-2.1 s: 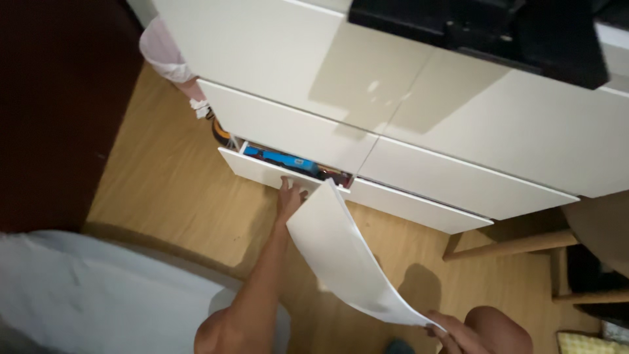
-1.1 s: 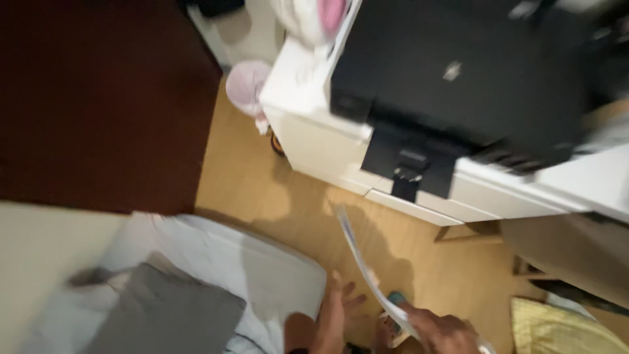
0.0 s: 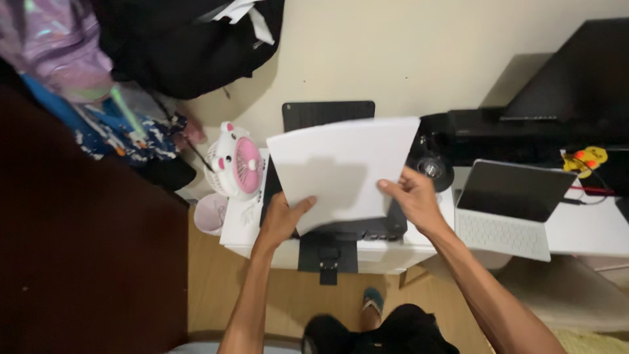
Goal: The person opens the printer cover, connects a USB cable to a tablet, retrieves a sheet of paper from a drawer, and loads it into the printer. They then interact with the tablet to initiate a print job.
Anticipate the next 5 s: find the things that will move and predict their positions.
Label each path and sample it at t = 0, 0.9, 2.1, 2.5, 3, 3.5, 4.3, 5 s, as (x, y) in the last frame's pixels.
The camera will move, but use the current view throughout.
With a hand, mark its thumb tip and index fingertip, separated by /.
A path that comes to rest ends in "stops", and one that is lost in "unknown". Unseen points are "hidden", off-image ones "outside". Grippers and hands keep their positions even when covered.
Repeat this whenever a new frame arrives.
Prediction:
stack of white paper: (342, 171) (342, 152) (338, 86) (338, 89) (332, 93) (325, 100) (333, 101) (333, 101)
left hand: (313, 200)/(314, 195) (311, 156)/(309, 153) (310, 85)/(310, 77) (310, 86)/(309, 81) (304, 97)/(303, 98) (300, 107)/(298, 104) (298, 129)/(300, 127) (301, 136)/(302, 129)
right hand: (381, 183)/(378, 172) (365, 158)/(366, 156) (363, 95)/(363, 96) (363, 97)/(363, 99) (361, 93)/(366, 98) (358, 96)/(363, 101) (366, 130)/(367, 131) (370, 134)/(366, 131)

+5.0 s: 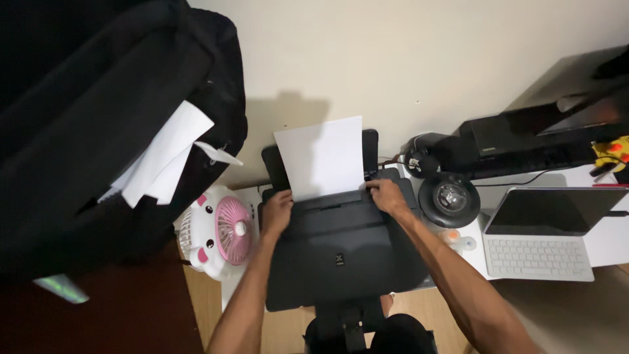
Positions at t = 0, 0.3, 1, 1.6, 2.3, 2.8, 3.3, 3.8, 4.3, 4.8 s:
black printer cover: (343, 255) (343, 255) (343, 255) (343, 255) (343, 255) (338, 249) (335, 206) (339, 190) (343, 189) (349, 183)
crumpled white tissue: hidden (246, 289) (246, 289) (246, 289) (246, 289) (246, 289) hidden hidden hidden (320, 303)
left hand: (291, 202)/(290, 192) (304, 231)/(303, 219) (317, 330)/(315, 314) (335, 323)/(326, 306) (347, 327)/(335, 293) (339, 330)/(333, 299) (311, 243)/(300, 231) (298, 217)/(300, 205) (298, 216)/(300, 206) (304, 208)/(306, 201)
right hand: (372, 189)/(367, 184) (370, 222)/(365, 209) (375, 316)/(372, 295) (416, 351)/(403, 327) (433, 349)/(421, 331) outside/(405, 345) outside/(341, 346) (260, 341)/(249, 324) (239, 334)/(237, 316) (322, 323)/(320, 308)

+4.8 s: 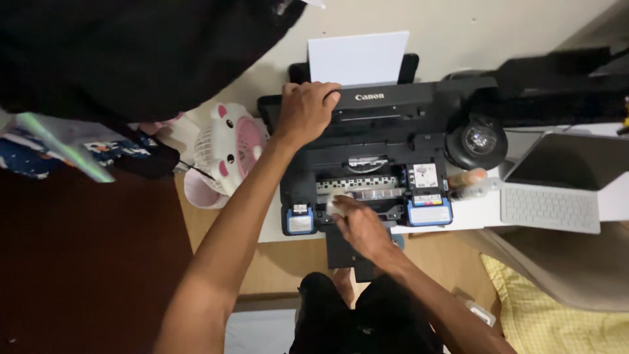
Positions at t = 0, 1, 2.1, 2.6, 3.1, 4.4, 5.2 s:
black printer cover: (371, 97) (371, 101) (370, 104) (365, 101) (360, 100) (364, 112) (369, 115)
crumpled white tissue: (334, 205) (350, 175) (335, 181) (337, 176) (325, 171) (368, 222) (384, 171)
left hand: (336, 94)/(337, 90) (334, 97)/(336, 90) (334, 98)/(336, 89) (332, 98)/(333, 89) (331, 102)/(331, 90) (334, 114)/(335, 101) (336, 115)/(337, 103)
right hand: (336, 219)/(334, 207) (332, 194)/(339, 182) (338, 182)/(341, 178) (331, 188)/(335, 179) (318, 189)/(320, 177) (381, 223)/(376, 215) (391, 174)/(387, 171)

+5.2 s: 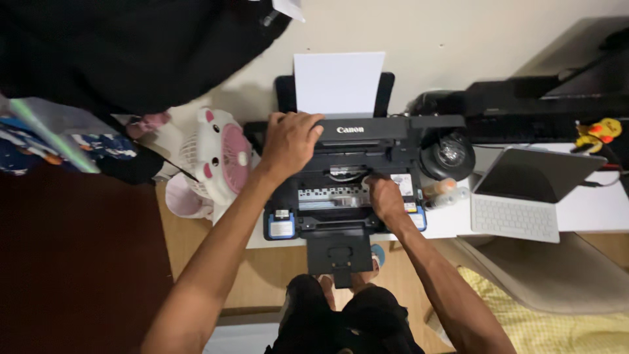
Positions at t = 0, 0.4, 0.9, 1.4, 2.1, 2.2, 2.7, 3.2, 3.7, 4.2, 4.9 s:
black printer cover: (352, 130) (352, 131) (351, 132) (352, 133) (346, 176) (343, 180) (338, 188) (335, 184) stops
crumpled white tissue: (367, 183) (359, 182) (359, 187) (371, 214) (375, 270) (380, 270) (391, 274) (365, 252) (289, 252) (217, 208) (232, 204)
left hand: (320, 128)/(322, 118) (319, 129)/(319, 118) (319, 129)/(319, 118) (324, 134)/(322, 120) (314, 222)/(324, 192) (312, 228)/(323, 198) (314, 231)/(323, 209) (328, 234)/(334, 227) (297, 261)/(296, 252) (225, 214)/(220, 213) (237, 218)/(227, 216)
right hand: (373, 185)/(369, 183) (366, 180)/(369, 186) (365, 190)/(365, 188) (384, 218)/(379, 214) (387, 269)/(380, 266) (391, 269)/(387, 267) (402, 274)/(398, 271) (377, 252)/(370, 245) (299, 259)/(297, 254) (345, 267)/(341, 260) (488, 236)/(505, 228)

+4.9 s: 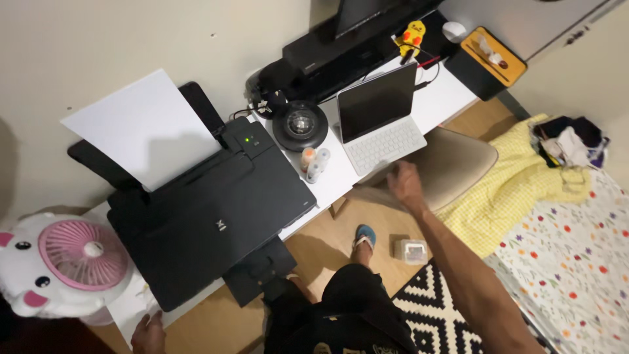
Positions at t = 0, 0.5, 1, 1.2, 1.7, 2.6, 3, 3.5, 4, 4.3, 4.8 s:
tablet with white keyboard: (380, 122) (391, 119) (399, 117) (400, 118) (405, 112) (389, 97) stops
left hand: (158, 304)/(150, 306) (250, 288)/(243, 283) (364, 187)/(351, 170) (366, 181)/(349, 163) (359, 171)/(345, 158) (356, 183)/(344, 157) (352, 186)/(343, 156) (354, 180)/(346, 153) (364, 164)/(346, 141) (363, 160)/(344, 138) (363, 157)/(342, 138)
right hand: (389, 174)/(397, 160) (415, 160)/(435, 127) (413, 164)/(426, 132) (415, 166)/(428, 135) (419, 167)/(430, 137) (381, 177)/(380, 150) (383, 172)/(383, 151) (379, 171)/(380, 143) (381, 175)/(381, 150) (385, 164)/(387, 145) (379, 146)/(386, 127)

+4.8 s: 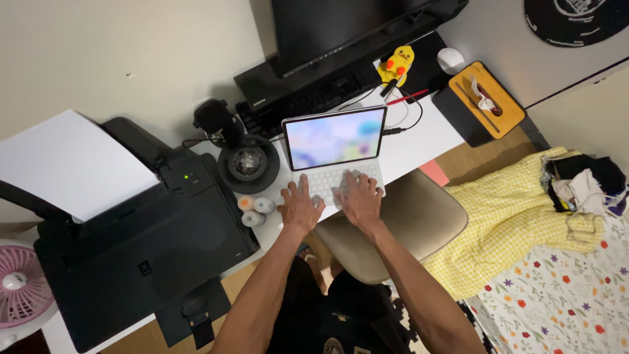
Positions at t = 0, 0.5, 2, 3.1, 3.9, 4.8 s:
left hand: (321, 202)/(302, 178) (321, 203)/(302, 179) (314, 241)/(291, 210) stops
right hand: (338, 193)/(348, 173) (336, 188)/(343, 170) (329, 186)/(337, 168) (312, 178)/(332, 157) (302, 174)/(324, 147) (305, 175)/(328, 150)

